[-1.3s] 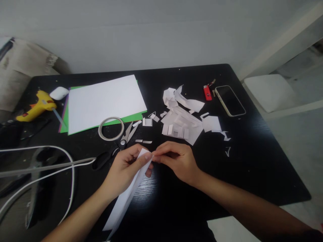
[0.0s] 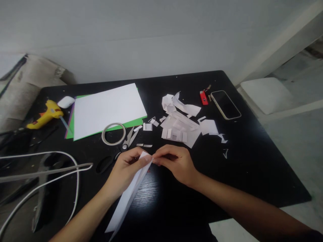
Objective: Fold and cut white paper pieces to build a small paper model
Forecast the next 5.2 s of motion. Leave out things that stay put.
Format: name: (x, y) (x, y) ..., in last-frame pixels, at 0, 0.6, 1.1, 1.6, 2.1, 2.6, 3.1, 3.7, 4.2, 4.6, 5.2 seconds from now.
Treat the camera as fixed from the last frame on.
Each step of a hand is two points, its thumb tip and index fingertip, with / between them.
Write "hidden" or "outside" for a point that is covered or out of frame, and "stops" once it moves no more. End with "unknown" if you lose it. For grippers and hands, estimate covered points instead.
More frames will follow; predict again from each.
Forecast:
long folded white paper strip: (129, 193) (131, 197) (132, 198) (131, 197) (134, 192) (137, 183) (137, 182) (138, 178) (141, 175) (148, 168) (149, 154)
left hand: (152, 155)/(149, 164) (154, 157)/(152, 165) (152, 156)/(151, 164) (154, 158)/(151, 166) (156, 160)/(153, 170) (156, 160)/(159, 163) (155, 160)/(157, 164) (155, 159)/(156, 166) (155, 160)/(156, 166) (154, 162)/(154, 166) (145, 166)/(146, 161)
right hand: (152, 160)/(153, 159) (153, 161)/(156, 163) (154, 160)/(156, 163) (155, 156)/(159, 160) (154, 154)/(159, 162) (157, 149)/(160, 157) (156, 150)/(159, 157) (160, 143)/(163, 152) (156, 150)/(160, 156) (164, 140)/(165, 149) (169, 138)/(168, 143)

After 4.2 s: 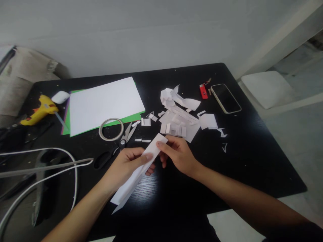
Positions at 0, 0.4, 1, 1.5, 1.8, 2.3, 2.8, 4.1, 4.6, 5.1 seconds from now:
long folded white paper strip: (140, 170) (146, 163) (148, 149) (141, 137) (135, 141) (155, 175) (156, 174) (165, 182) (169, 184) (169, 181)
left hand: (153, 155)/(154, 161) (153, 157)/(153, 161) (143, 161)/(144, 156) (131, 142)/(125, 133) (113, 128)/(109, 128) (145, 146)/(140, 143) (147, 147)/(144, 151) (147, 153)/(148, 163) (146, 153)/(147, 164) (149, 160)/(152, 153)
right hand: (155, 145)/(159, 151) (163, 134)/(164, 144) (167, 132)/(166, 138) (166, 133)/(165, 138) (155, 147)/(159, 140) (139, 176)/(140, 167) (142, 173)/(143, 162) (148, 159)/(151, 155) (149, 158)/(150, 152) (150, 159)/(151, 150)

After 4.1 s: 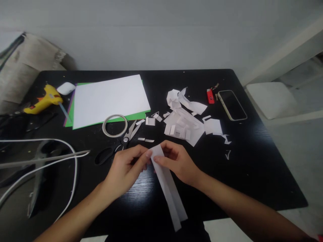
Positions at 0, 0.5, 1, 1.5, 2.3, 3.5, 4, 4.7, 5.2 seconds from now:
long folded white paper strip: (168, 184) (171, 187) (172, 184) (175, 184) (177, 184) (180, 186) (178, 186) (179, 189) (173, 186)
left hand: (150, 153)/(150, 164) (150, 153)/(149, 164) (152, 160)/(156, 153) (152, 160)/(154, 157) (152, 159)/(157, 156) (152, 161)/(158, 158) (152, 161)/(155, 154) (150, 155)/(151, 157) (150, 154)/(150, 160)
right hand: (152, 159)/(155, 155) (153, 158)/(154, 153) (154, 159)/(155, 150) (154, 156)/(155, 149) (154, 159)/(156, 151) (154, 159)/(155, 151) (154, 158)/(155, 150) (154, 160)/(157, 150) (155, 151)/(154, 153)

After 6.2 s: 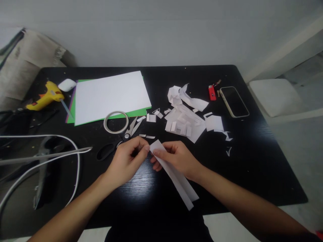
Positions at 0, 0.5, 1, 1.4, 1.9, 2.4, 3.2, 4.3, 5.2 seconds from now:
long folded white paper strip: (174, 174) (175, 176) (169, 171) (163, 164) (160, 160) (159, 159) (154, 153) (154, 173) (159, 172)
left hand: (149, 145)/(148, 154) (149, 145)/(147, 153) (146, 141)/(145, 150) (137, 136)/(135, 145) (151, 143)/(146, 152) (149, 142)/(147, 149) (151, 143)/(149, 148) (134, 176)/(128, 164) (153, 184)/(162, 179)
right hand: (152, 151)/(151, 156) (152, 150)/(151, 155) (148, 155)/(149, 163) (149, 156)/(150, 164) (150, 153)/(149, 160) (149, 154)/(149, 160) (150, 150)/(149, 164) (170, 177)/(165, 165) (178, 182)/(167, 178)

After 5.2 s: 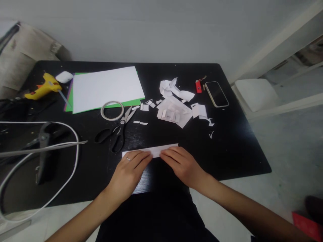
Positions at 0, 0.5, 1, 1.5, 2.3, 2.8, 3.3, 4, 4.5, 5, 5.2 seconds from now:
left hand: (145, 162)/(154, 157) (146, 164)/(156, 157) (147, 169)/(155, 160) (148, 167)/(154, 157) (148, 169)/(156, 158) (147, 170)/(154, 158) (140, 172)/(143, 162) (126, 169)/(134, 161) (127, 172)/(138, 159) (140, 168)/(143, 159) (163, 173)/(163, 157)
right hand: (167, 159)/(158, 156) (166, 161)/(158, 158) (166, 159)/(159, 158) (166, 159)/(160, 157) (168, 161)/(160, 157) (169, 163)/(160, 157) (170, 164)/(160, 157) (157, 159)/(151, 157) (153, 171)/(143, 162) (169, 168)/(164, 156) (168, 168)/(164, 155)

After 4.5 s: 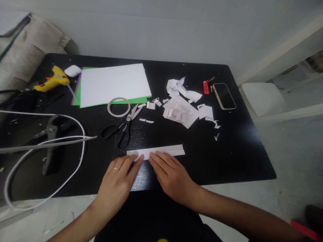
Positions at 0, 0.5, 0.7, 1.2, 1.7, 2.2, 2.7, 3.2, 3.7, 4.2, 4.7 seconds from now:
long folded white paper strip: (155, 152) (155, 153) (155, 152) (154, 153) (155, 152) (154, 153) (154, 154) (161, 160) (150, 147) (147, 142) (153, 151)
left hand: (132, 169)/(143, 156) (144, 165)/(148, 157) (167, 172)/(168, 156) (153, 179)/(152, 159) (149, 179)/(149, 160) (150, 178)/(149, 159) (142, 179)/(141, 159) (147, 166)/(153, 162) (144, 142)/(147, 138) (154, 128)/(146, 135) (155, 131)/(155, 143)
right hand: (157, 170)/(148, 160) (173, 168)/(169, 155) (173, 168)/(169, 155) (173, 168)/(169, 155) (153, 173)/(145, 158) (176, 167)/(173, 151) (177, 167)/(173, 154) (169, 168)/(169, 162) (161, 149)/(157, 150) (149, 136)/(152, 136) (155, 132)/(155, 132)

